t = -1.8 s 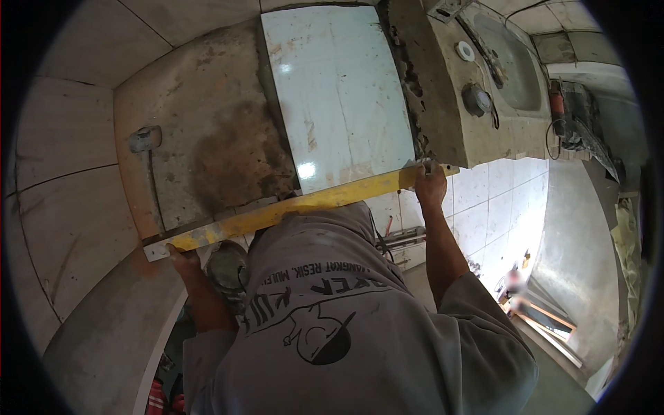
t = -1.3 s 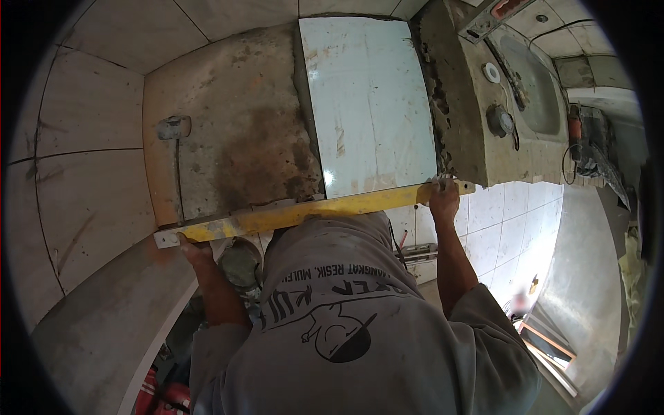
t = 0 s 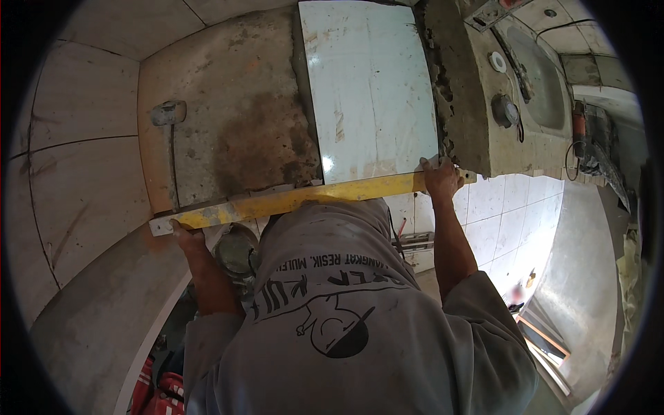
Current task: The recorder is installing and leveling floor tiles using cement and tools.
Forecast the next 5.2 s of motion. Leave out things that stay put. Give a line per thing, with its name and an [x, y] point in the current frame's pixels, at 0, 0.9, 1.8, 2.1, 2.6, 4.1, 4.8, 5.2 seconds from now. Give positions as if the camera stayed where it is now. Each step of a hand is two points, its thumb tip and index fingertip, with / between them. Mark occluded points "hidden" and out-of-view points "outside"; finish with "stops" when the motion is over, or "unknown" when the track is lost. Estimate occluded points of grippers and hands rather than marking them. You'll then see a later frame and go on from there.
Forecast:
yellow spirit level: [313, 195] [318, 196] [316, 195] [315, 196] [315, 210] [308, 230] [311, 229] [313, 231]
left hand: [170, 220]/[177, 214] [171, 221]/[179, 210] [169, 221]/[176, 211] [171, 223]/[177, 214] [168, 230]/[176, 222] [168, 232]/[175, 227] [165, 235]/[174, 227] [162, 240]/[170, 232]
right hand: [423, 162]/[442, 160] [419, 161]/[440, 160] [421, 164]/[441, 159] [419, 136]/[434, 127] [394, 41]/[407, 27] [393, 13]/[409, 6] [390, 20]/[404, 7] [387, 10]/[405, 5]

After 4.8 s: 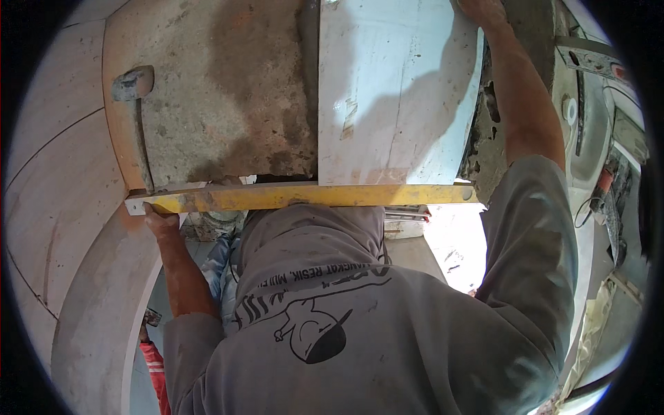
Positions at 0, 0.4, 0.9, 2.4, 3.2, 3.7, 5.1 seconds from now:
yellow spirit level: [299, 195] [301, 195] [302, 196] [308, 166] [304, 171] [306, 165] [299, 161]
left hand: [144, 203]/[153, 192] [141, 206]/[149, 195] [141, 204]/[149, 193] [147, 186]/[150, 181] [158, 184]/[150, 177] [166, 177]/[151, 175] [146, 184]/[156, 170]
right hand: outside outside outside [414, 112]/[449, 101] [390, 49]/[422, 26] [404, 67]/[439, 54] [439, 116]/[470, 124]

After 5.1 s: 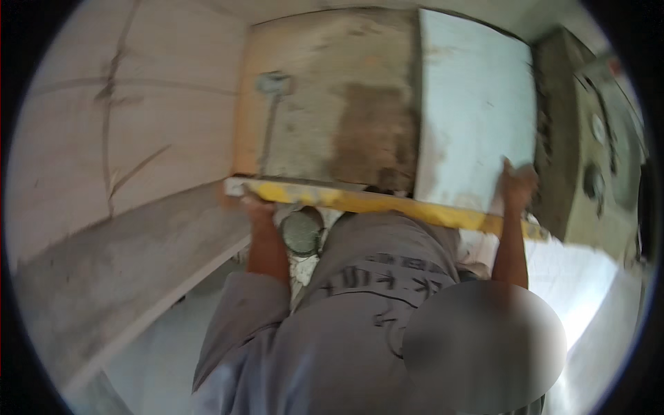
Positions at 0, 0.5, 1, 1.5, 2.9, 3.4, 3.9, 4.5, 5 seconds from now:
yellow spirit level: [384, 204] [385, 204] [389, 206] [403, 208] stops
left hand: [241, 184]/[252, 178] [240, 188]/[250, 182] [231, 188]/[240, 183] [245, 152]/[236, 149] [415, 143]/[408, 117] stops
right hand: [505, 160]/[530, 167] [507, 161]/[532, 167] [498, 158]/[528, 161] [498, 157]/[528, 160] [498, 174]/[521, 183] stops

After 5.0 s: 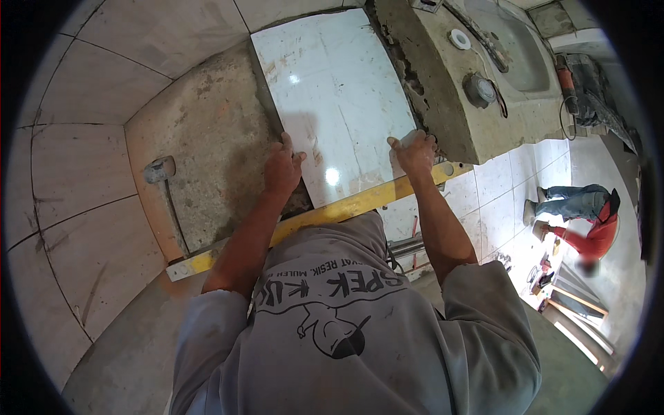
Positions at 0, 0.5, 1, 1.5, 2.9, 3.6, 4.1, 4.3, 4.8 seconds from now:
yellow spirit level: [322, 215] [322, 215] [376, 197] [396, 211] [476, 180] [463, 165] stops
right hand: [392, 142]/[419, 137] [402, 158]/[425, 144] [404, 190]/[415, 176] [423, 211]/[423, 199] [478, 186]/[480, 182] [452, 175]/[448, 164] [445, 184]/[442, 178] [452, 164]/[445, 149] [407, 101]/[407, 93]

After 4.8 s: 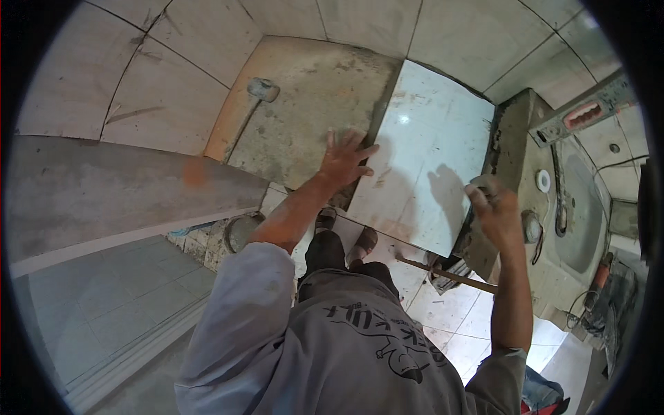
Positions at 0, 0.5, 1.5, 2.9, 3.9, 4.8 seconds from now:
rubber mallet: [251, 111] [251, 111] [316, 80] [378, 217] [385, 217] [381, 211]
left hand: [369, 173]/[374, 146] [363, 164]/[369, 140] [370, 174]/[358, 138] [368, 169]/[354, 135] [363, 192]/[350, 151] [361, 193]/[351, 155]
right hand: [469, 189]/[473, 186] [291, 149]/[293, 145] [298, 83]/[307, 74] [381, 214]/[370, 226] [383, 212]/[376, 220] [381, 211]/[374, 222]

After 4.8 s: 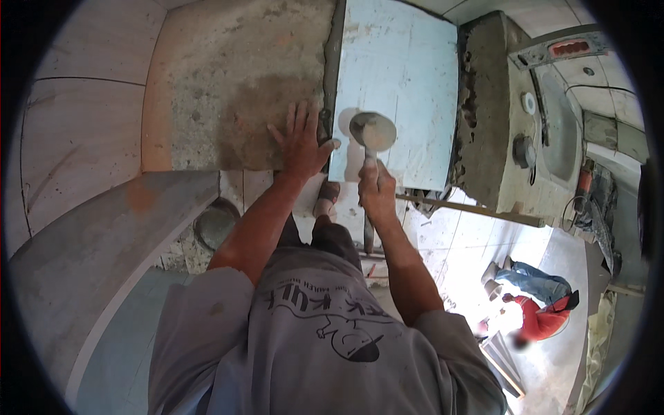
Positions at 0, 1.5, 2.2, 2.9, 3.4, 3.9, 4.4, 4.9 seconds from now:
rubber mallet: [370, 164] [251, 38] stops
left hand: [335, 147]/[312, 108] [198, 107]/[179, 93] [384, 109]/[377, 78] [384, 116]/[383, 87] [382, 119]/[384, 90] [382, 120]/[388, 94] [385, 122]/[390, 96] [385, 125]/[391, 100]
right hand: [370, 163]/[362, 176] [295, 124]/[306, 106] [418, 16]/outside [407, 63]/[427, 52] [409, 71]/[431, 59] [398, 27]/[424, 10] [404, 64]/[426, 54] [402, 101]/[424, 86]

